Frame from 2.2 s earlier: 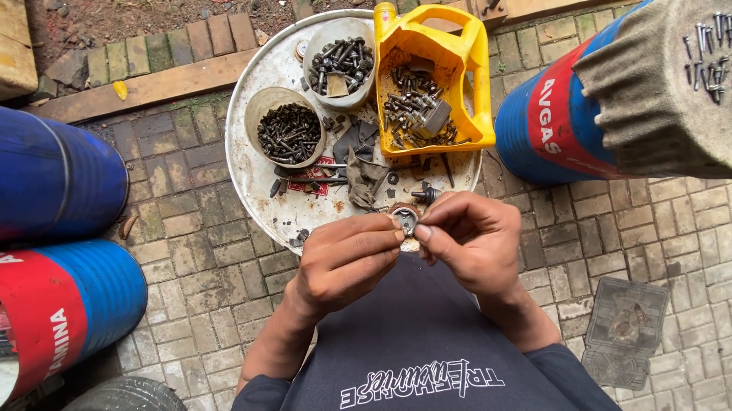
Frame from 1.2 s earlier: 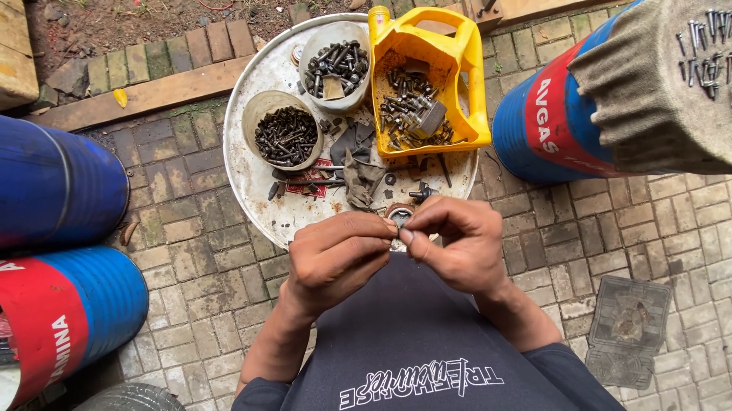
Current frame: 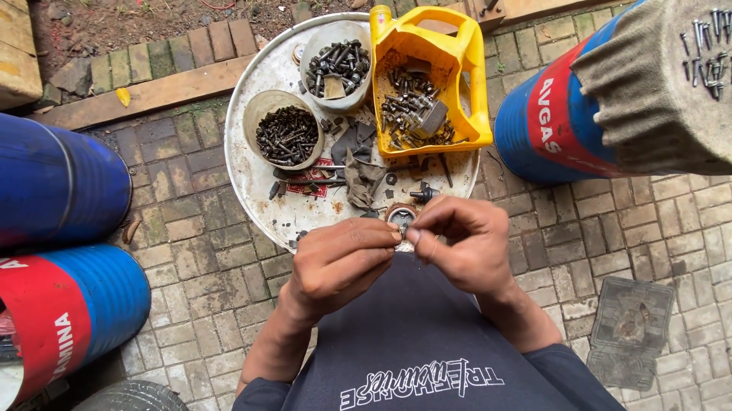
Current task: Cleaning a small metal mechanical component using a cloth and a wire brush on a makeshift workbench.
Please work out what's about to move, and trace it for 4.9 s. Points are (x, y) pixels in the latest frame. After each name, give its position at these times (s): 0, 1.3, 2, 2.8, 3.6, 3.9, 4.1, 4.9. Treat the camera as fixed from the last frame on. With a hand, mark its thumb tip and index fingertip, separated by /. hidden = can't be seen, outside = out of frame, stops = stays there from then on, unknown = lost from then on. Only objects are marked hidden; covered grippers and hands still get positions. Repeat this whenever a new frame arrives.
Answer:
small metal component: (403, 232) (389, 233) (388, 218) (387, 217) (378, 243) (357, 254) (332, 249) (264, 231)
left hand: (400, 245)/(396, 256) (386, 236)/(384, 236) (383, 220)/(379, 219) (381, 215)/(378, 220) (376, 245)/(373, 250) (354, 255)/(349, 263) (329, 254)/(323, 262) (257, 229)/(253, 232)
right hand: (406, 230)/(416, 229) (412, 222)/(418, 225) (397, 224)/(400, 215) (396, 216)/(405, 206) (387, 238)/(401, 236) (362, 254)/(379, 255) (341, 247)/(358, 250) (271, 234)/(277, 229)

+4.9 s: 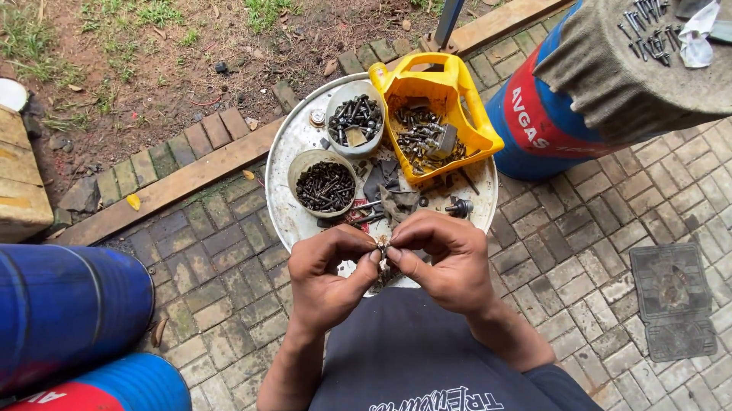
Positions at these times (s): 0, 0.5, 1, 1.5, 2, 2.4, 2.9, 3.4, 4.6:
left hand: (377, 248)/(374, 251) (376, 247)/(375, 254) (380, 251)/(375, 255) (380, 247)/(377, 249) (385, 245)/(379, 259) (391, 260)/(381, 267) (389, 246)/(388, 252) (394, 246)/(388, 254) (400, 249)/(386, 262)
right hand: (390, 249)/(393, 243) (387, 247)/(401, 239) (404, 216)/(420, 211) (391, 245)/(391, 244) (389, 247)/(389, 247) (395, 248)/(398, 247) (400, 248)/(399, 238) (396, 248)/(399, 242) (394, 241)/(390, 241)

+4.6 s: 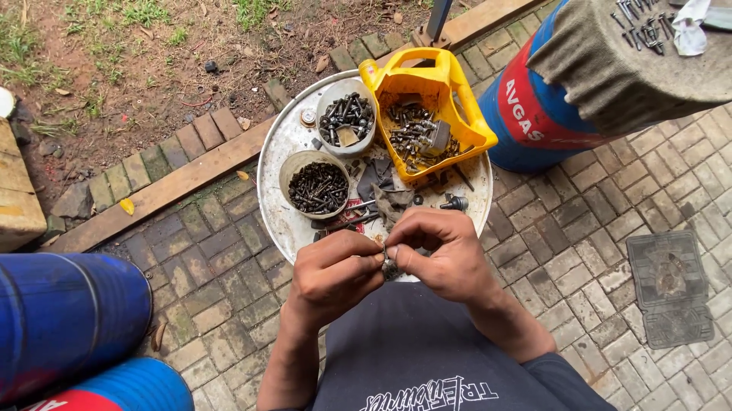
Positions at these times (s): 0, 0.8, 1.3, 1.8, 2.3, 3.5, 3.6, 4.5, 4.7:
left hand: (394, 255)/(380, 269) (389, 261)/(381, 262) (386, 264)/(376, 260) (378, 259)/(369, 256) (381, 256)/(372, 254) (383, 259)/(379, 260) (383, 255)/(380, 257) (382, 261)/(383, 265) (381, 254)/(380, 257)
right hand: (388, 247)/(384, 247) (398, 262)/(397, 262) (397, 253)/(394, 252) (401, 254)/(396, 239) (392, 250)/(387, 248) (395, 246)/(389, 249) (396, 247)/(389, 250) (395, 246)/(391, 250) (395, 253)/(389, 258)

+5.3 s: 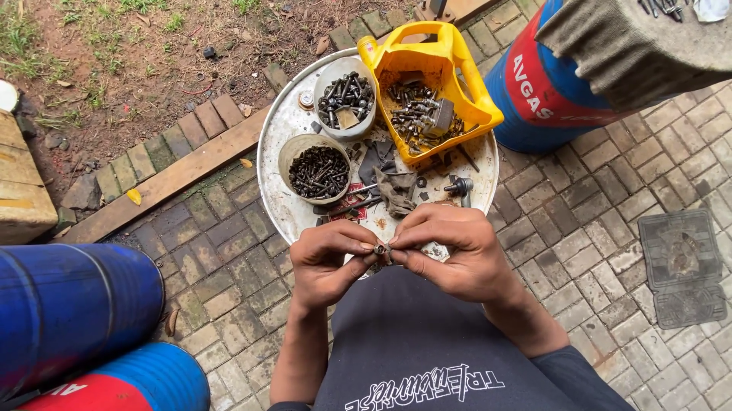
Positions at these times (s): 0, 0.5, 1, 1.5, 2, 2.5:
small metal component: (381, 250) (379, 237) (374, 231) (378, 230) (409, 240) (409, 220)
left hand: (379, 256)/(373, 254) (380, 241)/(374, 243) (373, 232)/(372, 239) (376, 228)/(374, 231) (409, 239)/(407, 238) (407, 219)/(403, 216)
right hand: (392, 248)/(391, 250) (388, 241)/(386, 250) (380, 235)/(378, 243) (384, 238)/(379, 245) (422, 243)/(416, 251) (423, 219)/(422, 212)

